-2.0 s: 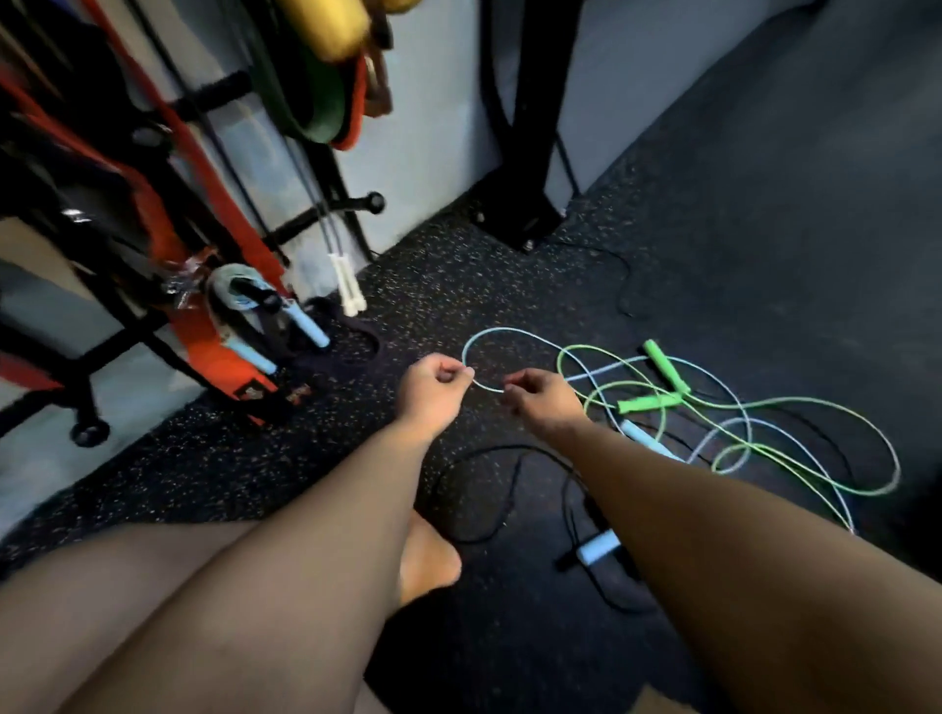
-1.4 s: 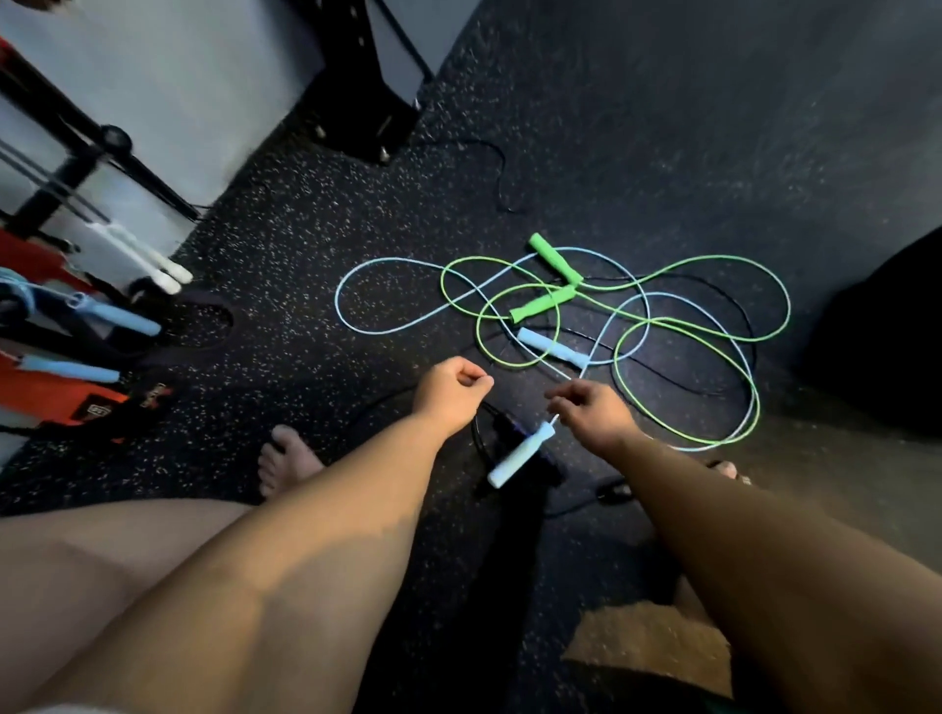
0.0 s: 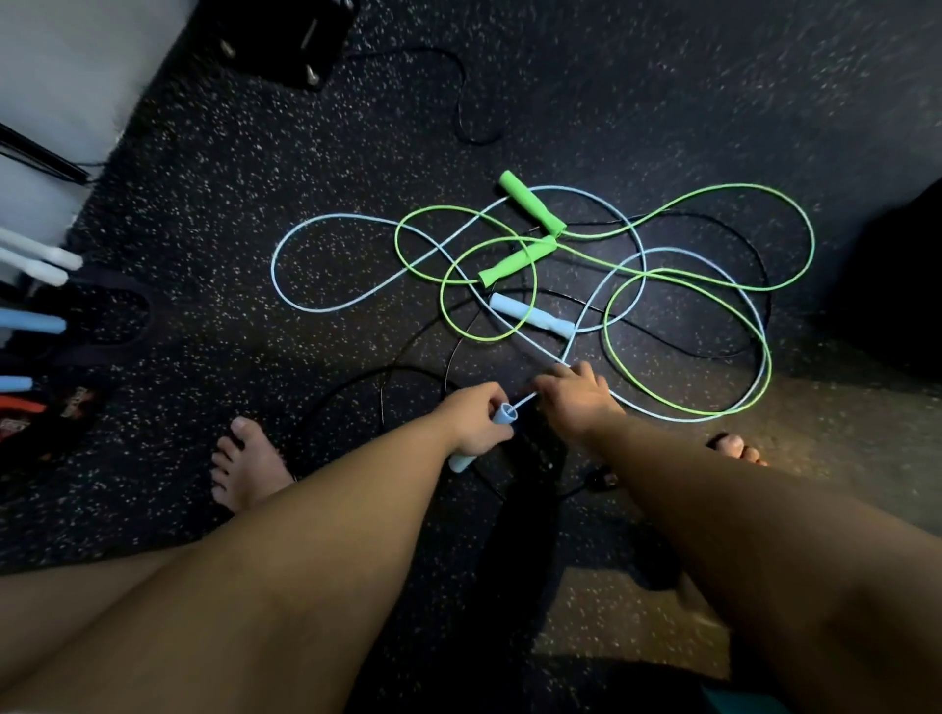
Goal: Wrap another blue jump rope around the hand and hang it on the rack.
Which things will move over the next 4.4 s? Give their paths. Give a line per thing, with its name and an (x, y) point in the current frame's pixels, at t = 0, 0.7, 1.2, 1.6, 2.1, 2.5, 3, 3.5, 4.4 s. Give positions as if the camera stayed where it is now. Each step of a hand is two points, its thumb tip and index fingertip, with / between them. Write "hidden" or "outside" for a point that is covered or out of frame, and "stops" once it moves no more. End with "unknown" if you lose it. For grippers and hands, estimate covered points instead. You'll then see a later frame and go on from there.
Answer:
light blue jump rope: (533, 318) (485, 330) (511, 373) (524, 307) (501, 260) (503, 263) (581, 223) (509, 217) (587, 187)
left hand: (505, 431)/(501, 413) (377, 258)/(351, 302) outside/(471, 289) unknown
right hand: (545, 401)/(530, 391) (522, 291)/(550, 323) (647, 173)/(653, 206) (609, 102)/(604, 121) (536, 264)/(542, 287) (547, 148)/(578, 159) outside/(738, 96) (555, 237)/(587, 296) outside/(805, 47)

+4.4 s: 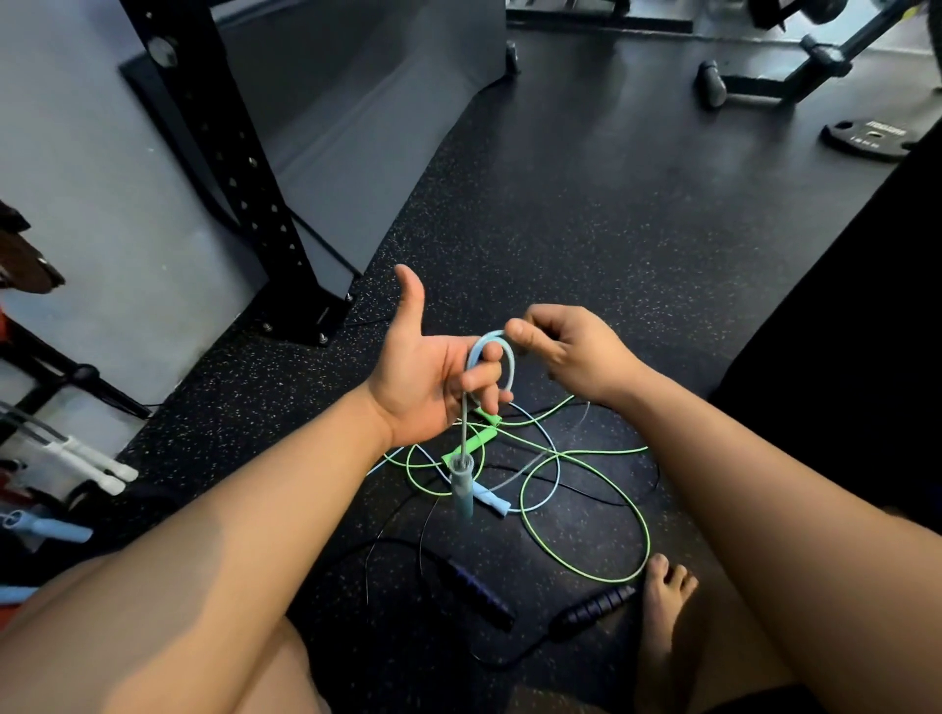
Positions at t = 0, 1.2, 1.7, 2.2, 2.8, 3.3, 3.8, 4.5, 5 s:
light blue jump rope: (486, 397) (480, 414) (477, 384) (420, 351) (486, 405) (481, 366) (446, 360) (489, 382) (424, 334)
left hand: (406, 270)/(498, 366) (450, 287)/(521, 405) (371, 258)/(470, 342) (292, 246)/(412, 273) (454, 295)/(534, 412) (370, 248)/(486, 322) (389, 265)/(458, 311) (383, 250)/(499, 339) (319, 241)/(436, 276)
right hand: (505, 324)/(534, 352) (494, 365)/(517, 356) (501, 333)/(511, 398) (487, 415)/(499, 437) (492, 346)/(524, 367) (515, 346)/(537, 394) (479, 405)/(486, 425) (518, 331)/(535, 373) (463, 405)/(478, 426)

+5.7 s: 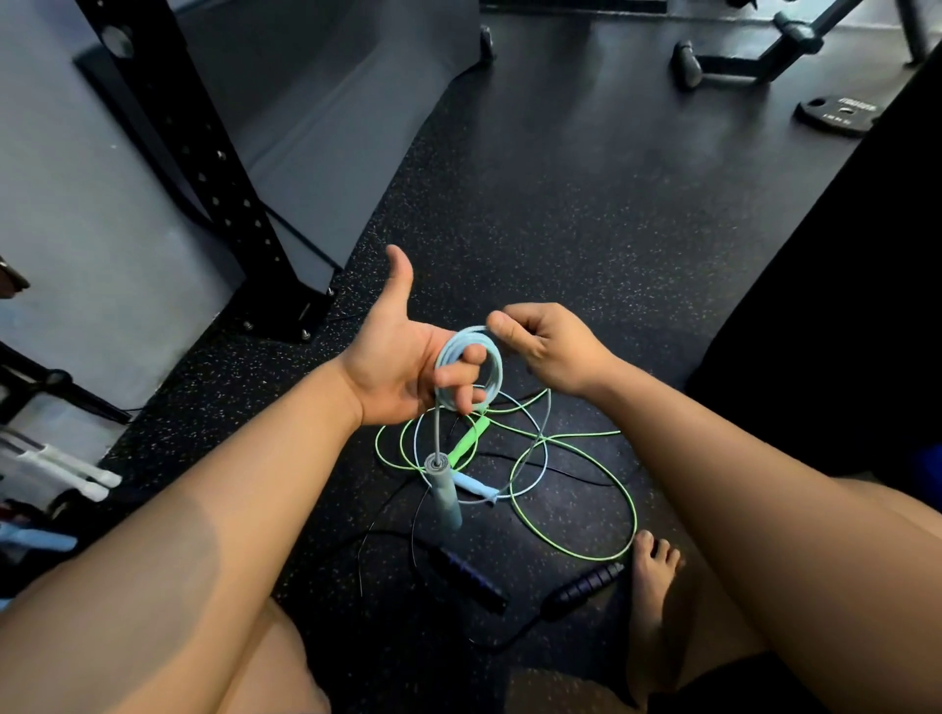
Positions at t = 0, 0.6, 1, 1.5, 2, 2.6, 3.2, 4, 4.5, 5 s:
light blue jump rope: (468, 383) (411, 331) (452, 402) (457, 346) (401, 305) (448, 383) (401, 296) (447, 393) (426, 306) (393, 303)
left hand: (390, 244)/(470, 359) (328, 235)/(426, 282) (448, 279)/(493, 411) (335, 227)/(434, 319) (292, 223)/(413, 259) (421, 250)/(468, 387) (249, 214)/(396, 244) (433, 262)/(475, 397) (284, 215)/(412, 274) (314, 226)/(413, 271)
right hand: (483, 317)/(509, 356) (448, 392)/(452, 422) (466, 358)/(489, 375) (488, 326)/(492, 381) (460, 391)/(468, 404) (465, 337)/(493, 353) (470, 399)/(465, 414) (464, 355)/(484, 355) (458, 402)/(471, 421) (443, 391)/(463, 412)

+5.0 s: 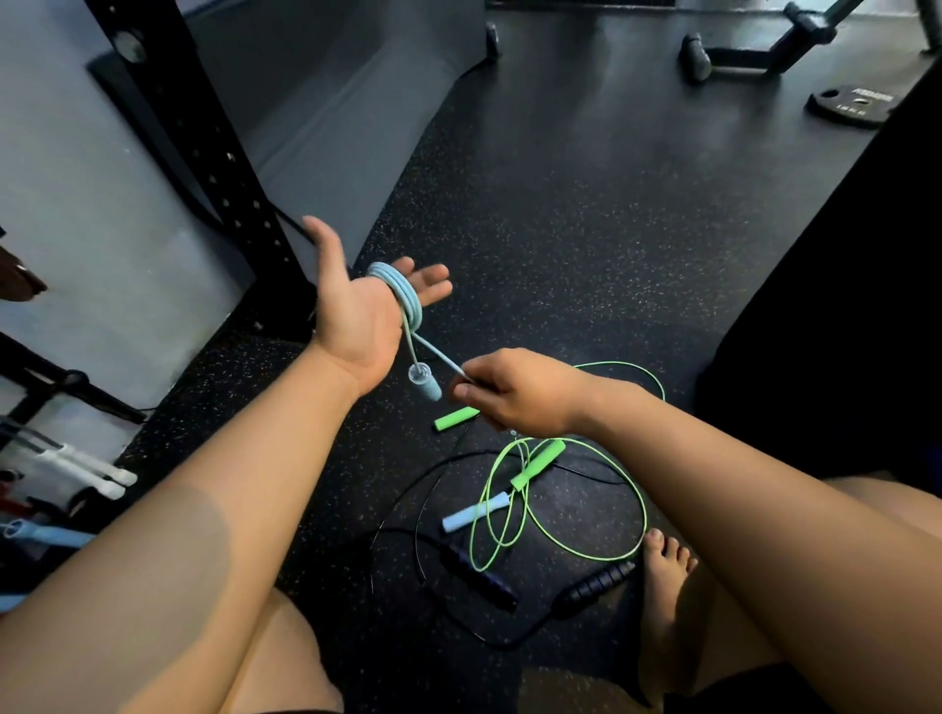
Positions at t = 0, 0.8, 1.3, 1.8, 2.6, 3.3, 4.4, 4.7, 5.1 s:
light blue jump rope: (403, 302) (469, 338) (403, 291) (458, 395) (418, 292) (446, 383) (451, 347) (448, 347) (462, 333)
left hand: (325, 226)/(423, 269) (352, 219)/(464, 325) (298, 215)/(428, 253) (465, 293)/(489, 420) (284, 209)/(429, 243) (444, 270)/(474, 403) (373, 216)/(435, 336) (391, 223)/(437, 338) (443, 247)/(463, 307)
right hand: (454, 389)/(474, 410) (486, 330)/(501, 372) (468, 389)/(478, 406) (469, 368)/(486, 360) (484, 402)/(488, 415) (476, 356)/(484, 368) (470, 340)/(454, 336) (465, 341)/(457, 342) (482, 319)/(467, 328)

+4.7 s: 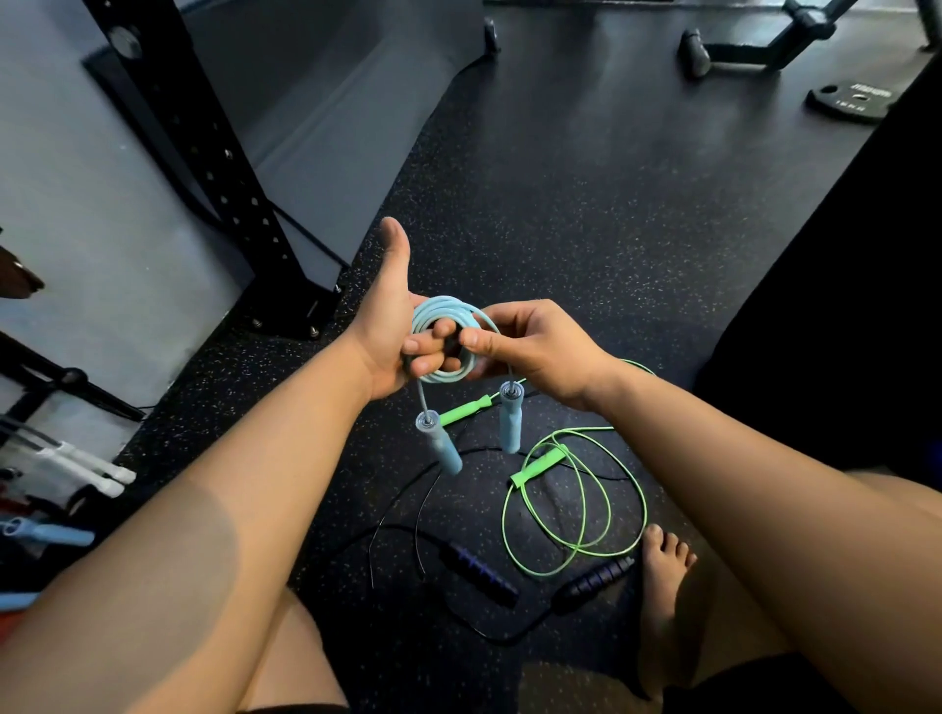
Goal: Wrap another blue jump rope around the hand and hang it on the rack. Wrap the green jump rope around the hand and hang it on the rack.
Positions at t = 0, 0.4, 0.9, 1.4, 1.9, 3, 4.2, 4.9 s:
light blue jump rope: (447, 342) (462, 327) (439, 331) (238, 463) outside outside outside outside
left hand: (390, 218)/(437, 334) (442, 242)/(462, 303) (410, 325)/(418, 297) (194, 485)/(197, 437) outside outside (71, 482)/(51, 493) (407, 531)/(395, 531)
right hand: (464, 337)/(456, 338) (481, 315)/(467, 324) (454, 317)/(435, 326) (249, 453)/(244, 444) outside outside (185, 473)/(191, 475) (492, 519)/(492, 522)

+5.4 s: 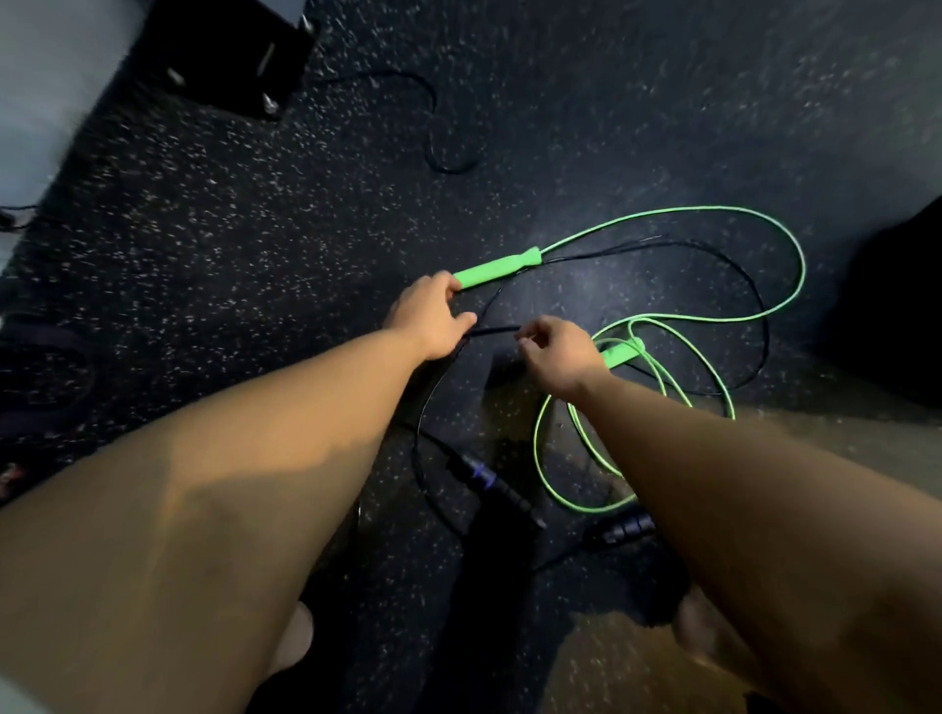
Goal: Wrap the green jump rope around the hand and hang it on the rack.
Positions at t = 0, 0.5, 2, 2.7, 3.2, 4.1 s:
green jump rope: (648, 331) (640, 278) hidden hidden hidden hidden
left hand: (475, 316)/(458, 287) (468, 287)/(476, 266) unknown
right hand: (524, 343)/(520, 345) (549, 293)/(553, 253) (590, 216)/(623, 255) (500, 208)/(489, 290) (311, 472)/(425, 495) (488, 252)/(518, 387)

